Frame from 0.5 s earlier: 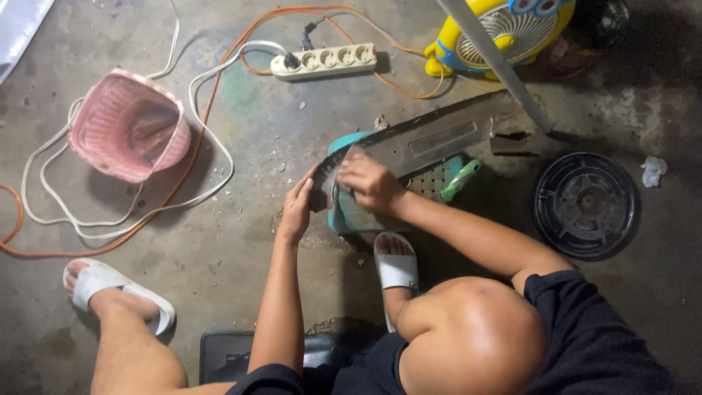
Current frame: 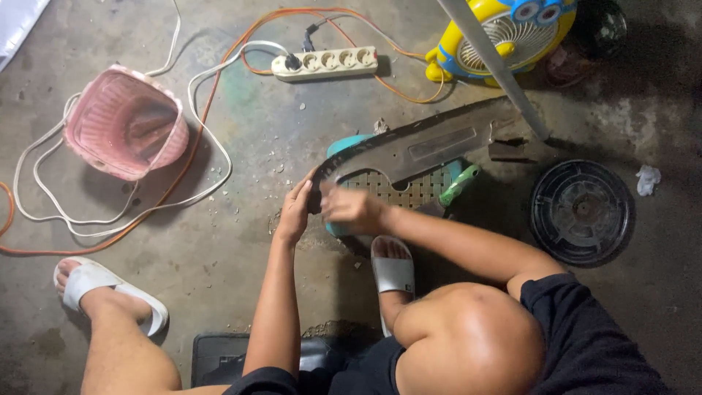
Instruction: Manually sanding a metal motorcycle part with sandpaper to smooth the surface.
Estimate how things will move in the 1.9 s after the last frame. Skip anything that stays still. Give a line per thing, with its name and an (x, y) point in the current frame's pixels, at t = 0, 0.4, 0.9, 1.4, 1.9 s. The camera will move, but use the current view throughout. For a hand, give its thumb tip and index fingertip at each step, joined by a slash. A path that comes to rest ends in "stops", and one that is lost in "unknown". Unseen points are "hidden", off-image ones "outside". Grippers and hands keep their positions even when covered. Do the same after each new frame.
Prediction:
small piece of sandpaper: (327, 193) (333, 174) (334, 170) (331, 182) (328, 207)
right hand: (330, 218)/(322, 221) (338, 209)/(329, 206) (341, 194)/(336, 199) (346, 215)/(336, 211) (336, 234)/(331, 233)

